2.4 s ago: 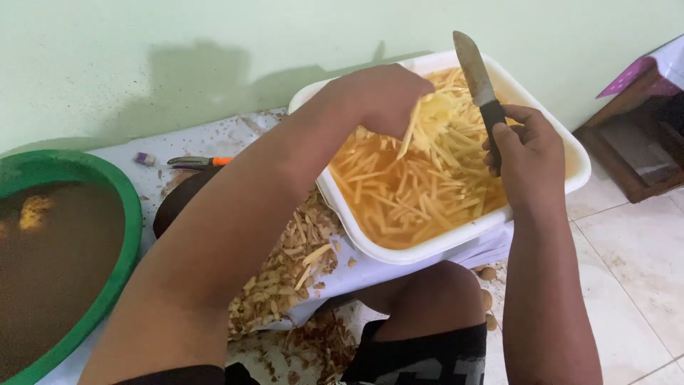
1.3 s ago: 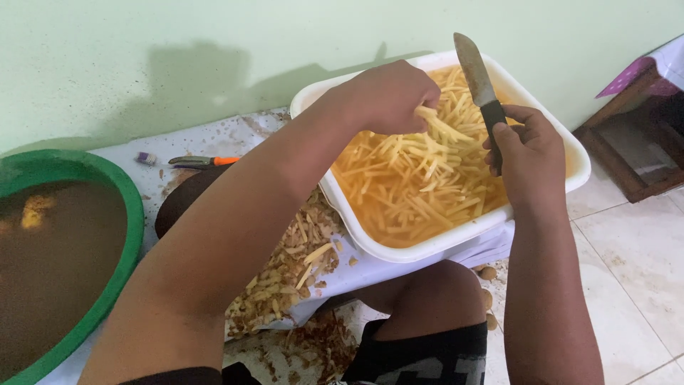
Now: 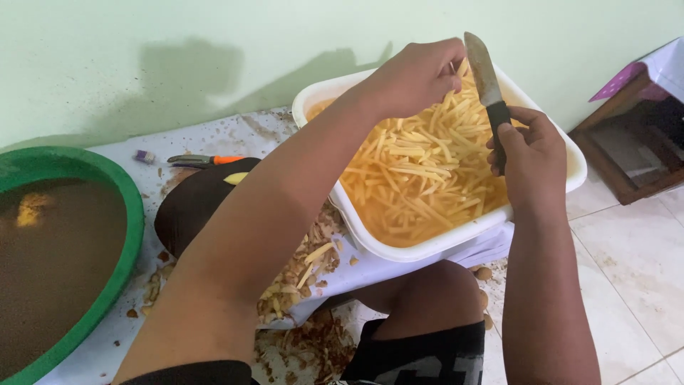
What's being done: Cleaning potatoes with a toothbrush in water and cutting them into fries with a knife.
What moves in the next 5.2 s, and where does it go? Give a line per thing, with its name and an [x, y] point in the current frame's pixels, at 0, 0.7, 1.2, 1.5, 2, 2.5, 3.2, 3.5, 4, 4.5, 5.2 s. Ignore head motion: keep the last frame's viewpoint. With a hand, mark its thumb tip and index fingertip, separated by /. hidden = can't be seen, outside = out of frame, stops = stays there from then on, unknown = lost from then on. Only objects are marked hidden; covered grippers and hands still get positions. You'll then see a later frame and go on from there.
black-handled kitchen knife: [493, 98] [490, 100] [490, 101] [490, 99] [491, 96] [518, 89] [507, 91] [512, 89] [519, 89] stops
bunch of raw potato fries: [433, 139] [409, 144] [408, 149] [413, 147] [418, 141] [454, 142] [420, 144] [421, 134] [450, 158] [432, 148] [419, 152]
left hand: [454, 85]/[455, 75] [348, 148]/[383, 137] [352, 114]/[351, 116] [391, 134]/[369, 106] [404, 141]/[400, 112] [470, 109]/[476, 105] [398, 129]/[383, 103] [414, 125]/[404, 108] [494, 146]/[472, 144] [377, 142]/[383, 134] [393, 161]/[384, 126]
right hand: [507, 130]/[505, 113] [505, 131]/[504, 113] [506, 132]/[505, 113] [505, 132]/[504, 113] [509, 128]/[506, 109] [527, 125]/[528, 107] [520, 127]/[521, 107] [525, 127]/[526, 105] stops

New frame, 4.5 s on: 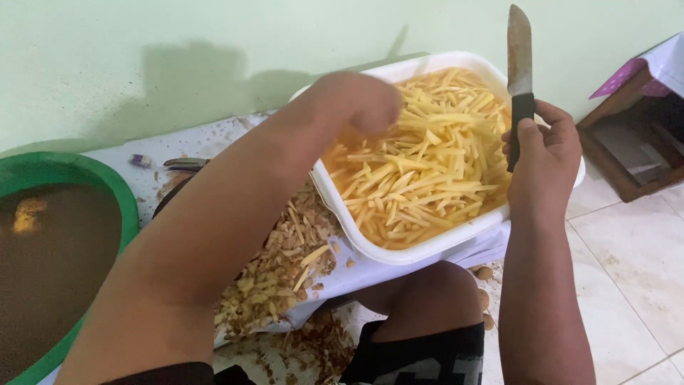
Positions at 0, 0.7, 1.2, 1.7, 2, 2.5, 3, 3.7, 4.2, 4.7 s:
bunch of raw potato fries: [427, 150] [416, 154] [432, 140] [425, 157] [419, 154] [426, 157] [441, 156] [425, 153] [418, 153] [418, 153]
left hand: [372, 144]/[379, 135] [388, 163]/[380, 127] [435, 137]/[442, 101] [385, 153]/[383, 156] [345, 135]/[352, 136] [378, 178]/[389, 160] [419, 163]/[438, 129] [379, 175]/[387, 136] [375, 130]/[354, 132] [231, 187]/[241, 181]

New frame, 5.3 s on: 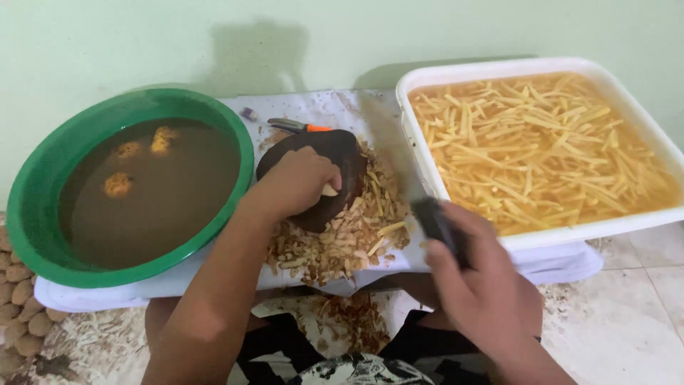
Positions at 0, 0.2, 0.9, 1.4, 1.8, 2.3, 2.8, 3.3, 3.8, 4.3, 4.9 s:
black-handled kitchen knife: [419, 195] [374, 187] [329, 200] [327, 197] [324, 197] [324, 191] [325, 206] [316, 190] [342, 190] [337, 198] [331, 190]
peeled potato slice: [328, 189] [319, 193] [311, 188] [312, 184] [312, 182] [312, 188] stops
left hand: [317, 187]/[332, 191] [317, 171]/[316, 173] [308, 202]/[302, 189] [310, 199]/[306, 182] [310, 197]/[307, 184] [312, 202]/[307, 191] [308, 203]/[306, 193] [314, 202]/[308, 194] [310, 207]/[318, 186] [309, 210]/[318, 184] [310, 206]/[318, 191]
right hand: [430, 250]/[442, 206] [389, 226]/[390, 194] [357, 256]/[354, 214] [358, 256]/[353, 215] [351, 258]/[346, 217] [350, 252]/[344, 208] [357, 269]/[348, 223] [350, 242]/[337, 206] [363, 238]/[361, 206] [364, 250]/[362, 215] [359, 241]/[352, 206]

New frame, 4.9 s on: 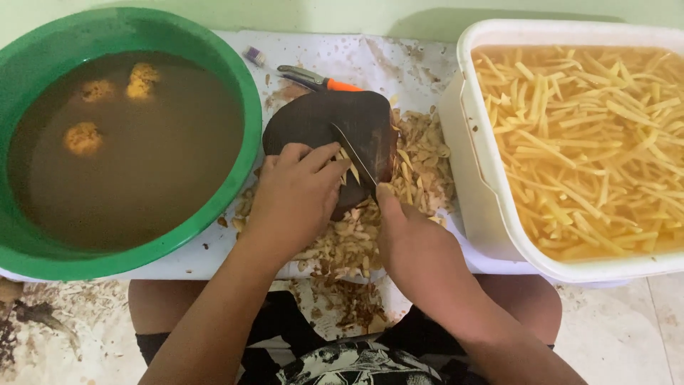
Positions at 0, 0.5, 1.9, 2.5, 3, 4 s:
black-handled kitchen knife: [360, 165] [364, 173] [345, 150] [352, 183] [351, 186] [357, 165]
peeled potato slice: [346, 166] [339, 166] [339, 168] [335, 174] [341, 174] [343, 163]
left hand: [334, 184]/[346, 165] [334, 185]/[334, 162] [339, 185]/[337, 157] [333, 187]/[328, 170] [330, 186]/[329, 174] [331, 183]/[332, 164]
right hand: [388, 229]/[384, 187] [389, 236]/[395, 191] [370, 211]/[369, 164] [379, 250]/[381, 203] [383, 263]/[379, 212] [394, 223]/[388, 185]

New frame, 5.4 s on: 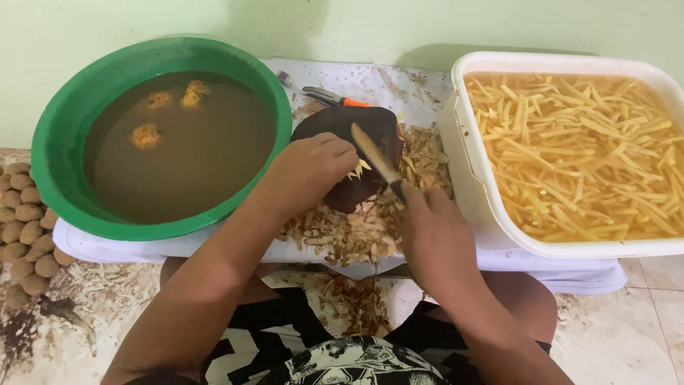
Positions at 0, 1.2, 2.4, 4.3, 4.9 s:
black-handled kitchen knife: [383, 167] [418, 181] outside outside outside
peeled potato slice: [358, 168] [400, 152] hidden hidden hidden
bunch of raw potato fries: [575, 152] [575, 152] [595, 151] outside [633, 103]
left hand: [342, 165]/[348, 163] [381, 146]/[388, 144] [561, 194]/[565, 134] [590, 183]/outside [617, 90]/[663, 70]
right hand: [408, 219]/[405, 186] [448, 222]/[432, 194] outside outside outside

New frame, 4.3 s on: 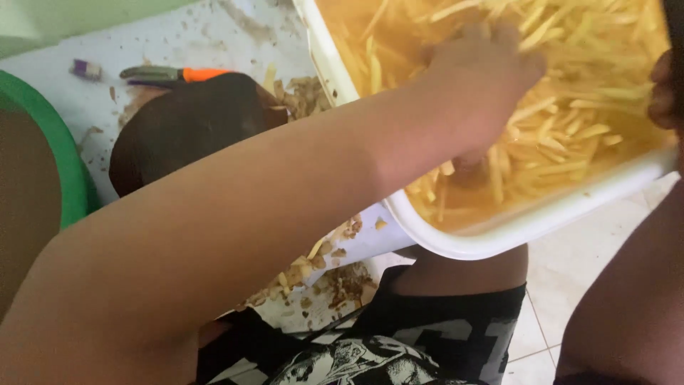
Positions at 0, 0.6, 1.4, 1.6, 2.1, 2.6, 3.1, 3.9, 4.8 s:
black-handled kitchen knife: [679, 75] [578, 44] [561, 60] [552, 63] [551, 67] [552, 63] [566, 56] [582, 53] [579, 52]
bunch of raw potato fries: [534, 96] [480, 63] [466, 119] [459, 121] [474, 103] [487, 68] [492, 101] [477, 133] [526, 65]
left hand: [457, 155]/[532, 56] [447, 57]/[477, 27] [424, 204]/[432, 158] [417, 195]/[452, 163] [430, 105]/[455, 93] [466, 66]/[476, 27] [460, 129]/[492, 80] [423, 187]/[455, 178] [486, 84]/[508, 73]
right hand: [655, 49]/[651, 29] [611, 88]/[607, 56] [590, 96]/[584, 74] [580, 98]/[574, 77] [578, 102]/[570, 81] [578, 98]/[572, 77] [589, 94]/[588, 70] [602, 98]/[602, 70] [599, 96]/[599, 71]

